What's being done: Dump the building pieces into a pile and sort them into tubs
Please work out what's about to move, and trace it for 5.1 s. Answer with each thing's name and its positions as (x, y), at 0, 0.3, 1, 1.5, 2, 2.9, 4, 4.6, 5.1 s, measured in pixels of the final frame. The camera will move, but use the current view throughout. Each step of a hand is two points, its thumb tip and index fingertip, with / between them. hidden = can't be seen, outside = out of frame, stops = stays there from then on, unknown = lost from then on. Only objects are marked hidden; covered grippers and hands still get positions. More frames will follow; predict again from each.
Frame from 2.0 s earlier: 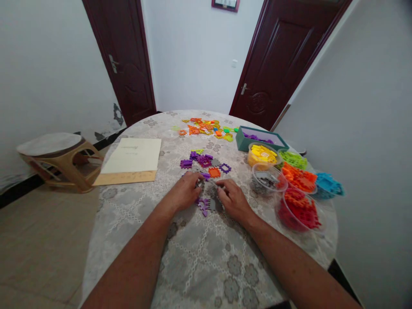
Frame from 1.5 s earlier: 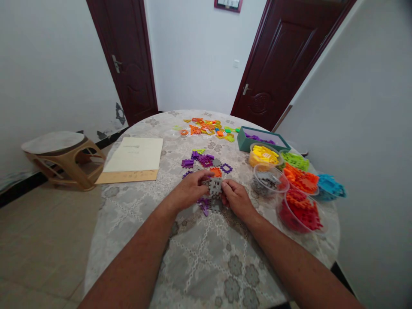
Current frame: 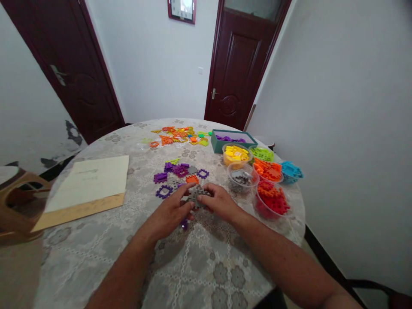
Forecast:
bunch of gray building pieces: (195, 196) (234, 160) (236, 168) hidden hidden hidden hidden hidden hidden
gray triangle piece: hidden (192, 201) (192, 201) (189, 202) (215, 199) hidden hidden hidden hidden
bunch of small purple pieces: (185, 223) (185, 223) (185, 223) (185, 223) (184, 220) (168, 200) (170, 195) (175, 196) (175, 196)
left hand: (196, 203)/(198, 185) (184, 195)/(185, 183) (178, 195)/(182, 185) (175, 225)/(183, 211) (176, 221)/(178, 218) (163, 203)/(167, 204) (157, 196)/(163, 190) (172, 197)/(174, 195) (170, 196)/(172, 195)
right hand: (198, 198)/(199, 196) (237, 164)/(235, 160) (245, 167)/(236, 162) (198, 205)/(187, 199) (214, 201)/(212, 200) (204, 180)/(199, 171) (185, 193)/(180, 187) (177, 193)/(177, 189) (173, 198)/(174, 194)

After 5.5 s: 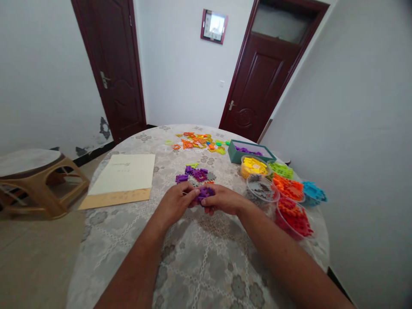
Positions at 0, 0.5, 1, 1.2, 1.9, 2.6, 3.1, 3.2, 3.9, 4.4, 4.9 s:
bunch of small purple pieces: (205, 195) (245, 147) hidden hidden hidden hidden hidden hidden hidden hidden hidden
bunch of purple and magenta pieces: (194, 174) (194, 174) (194, 174) (194, 174) (193, 201) (222, 204) (221, 206) (220, 206) (224, 198) (227, 195) (210, 197)
dark purple square frame piece: (186, 192) (186, 192) (186, 192) (186, 192) (189, 221) (191, 228) stops
lime green triangle piece: (194, 167) (194, 167) (194, 167) (194, 167) (196, 193) (203, 197) stops
left hand: (200, 191)/(197, 198) (190, 185)/(191, 188) (179, 189)/(181, 186) (180, 196)/(180, 186) (192, 218)/(192, 201) (183, 203)/(191, 193) (187, 206)/(189, 200) (185, 205)/(187, 201) (184, 203)/(185, 203) (184, 206)/(187, 204) (198, 197)/(200, 198)
right hand: (202, 204)/(198, 195) (244, 152)/(247, 148) (226, 146)/(226, 146) (199, 160)/(200, 157) (198, 199)/(195, 190) (229, 198)/(222, 190) (230, 211)/(223, 205) (229, 211)/(223, 206) (228, 200)/(224, 194) (229, 194)/(225, 185) (220, 191)/(219, 184)

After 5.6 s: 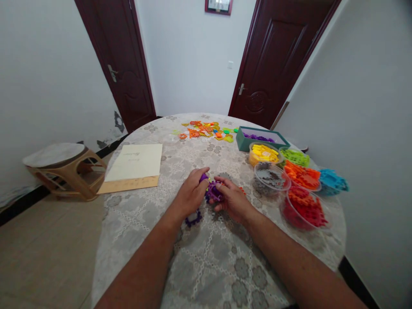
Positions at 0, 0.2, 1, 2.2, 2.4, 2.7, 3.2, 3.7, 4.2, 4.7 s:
bunch of purple and magenta pieces: (213, 190) (217, 189) (255, 144) hidden hidden hidden hidden hidden hidden hidden
dark purple square frame piece: (193, 218) (193, 218) (193, 218) (194, 204) (192, 202) (192, 189) (194, 184) (194, 184) (196, 183) (200, 183)
solid magenta square piece: (222, 197) (222, 197) (222, 197) (222, 197) (222, 197) (219, 199) (221, 200) (225, 201) (232, 200) (218, 223)
small purple block: hidden hidden (226, 186) (226, 189) (231, 191) (229, 194) (225, 201) (222, 208) (217, 220) (225, 219)
left hand: (207, 180)/(211, 170) (215, 185)/(222, 173) (202, 200)/(202, 179) (194, 210)/(201, 199) (195, 200)/(203, 193) (197, 188)/(201, 188) (198, 186)/(203, 184) (205, 188)/(209, 180) stops
right hand: (215, 184)/(213, 178) (219, 179)/(212, 178) (249, 145)/(248, 141) (233, 195)/(220, 186) (233, 196)/(226, 189) (224, 205)/(218, 196) (225, 207)/(220, 202) (227, 208)/(217, 194) (227, 206)/(228, 206) (221, 231)/(217, 222)

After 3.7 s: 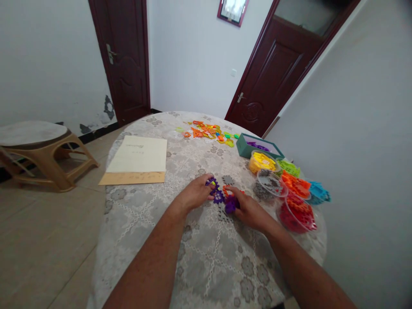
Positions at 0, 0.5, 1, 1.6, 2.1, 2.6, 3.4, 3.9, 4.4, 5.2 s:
dark purple square frame piece: (211, 183) (213, 182) (215, 183) (229, 192) (249, 192) hidden hidden hidden hidden hidden
solid magenta square piece: (232, 203) (241, 201) (227, 223) (237, 201) (253, 187) hidden hidden hidden hidden hidden
small purple block: (229, 209) (226, 220) (233, 220) hidden hidden hidden hidden hidden hidden hidden
lime green triangle piece: (215, 184) (215, 184) (215, 184) (215, 184) (215, 184) (215, 184) (216, 194) (214, 189) (212, 189) (230, 188)
left hand: (217, 188)/(218, 181) (217, 188)/(220, 180) (218, 189)/(219, 179) (230, 199)/(238, 190) (216, 203)/(222, 199) (213, 197)/(217, 200) (211, 198)/(216, 195) (207, 195)/(212, 197) (207, 196)/(210, 194) (225, 192)/(225, 193)
right hand: (234, 209)/(225, 195) (236, 207)/(236, 207) (230, 230)/(227, 222) (233, 204)/(232, 197) (251, 192)/(249, 188) unknown

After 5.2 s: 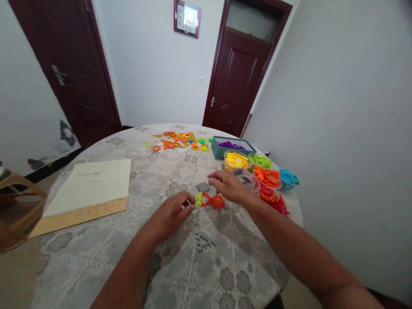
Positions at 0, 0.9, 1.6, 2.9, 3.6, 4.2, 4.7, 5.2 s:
solid orange square piece: (217, 202) (217, 202) (217, 202) (206, 199) (254, 184) (269, 172) hidden hidden
orange square frame piece: (205, 199) (205, 199) (205, 199) (200, 202) (247, 187) (263, 173) hidden hidden
gray grid square piece: (205, 242) (205, 242) (205, 242) (191, 210) (189, 212) (189, 212) (189, 213) (197, 208)
left hand: (192, 206)/(194, 207) (192, 202)/(193, 203) (198, 245)/(202, 221) (190, 218)/(192, 207) (187, 217)/(190, 206) (185, 216)/(188, 204) (188, 217)/(190, 193) (196, 214)/(202, 191)
right hand: (212, 178)/(208, 178) (268, 157)/(267, 158) (238, 193)/(230, 188) (205, 204)/(207, 199) (253, 186)/(252, 183) (273, 172)/(273, 167) (281, 171)/(280, 167) (198, 211)/(194, 206)

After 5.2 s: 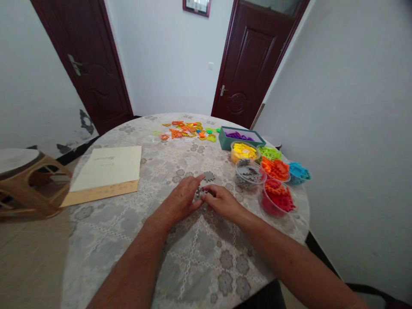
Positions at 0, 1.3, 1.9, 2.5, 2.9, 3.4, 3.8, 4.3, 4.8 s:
gray grid square piece: (201, 194) (202, 182) (205, 179) (250, 165) hidden hidden hidden hidden hidden
solid gray square piece: (209, 176) hidden (208, 177) (253, 163) hidden hidden hidden hidden hidden
left hand: (200, 199)/(206, 178) (193, 199)/(200, 188) (194, 198)/(198, 188) (193, 193)/(196, 187) (194, 189)/(194, 186) (197, 190)/(195, 188) stops
right hand: (202, 196)/(199, 192) (200, 188)/(200, 179) (205, 183)/(205, 177) (259, 170)/(252, 163) (308, 173)/(302, 169) (291, 207)/(286, 198) (293, 208)/(290, 198) (293, 209)/(294, 194) (295, 210)/(294, 194)

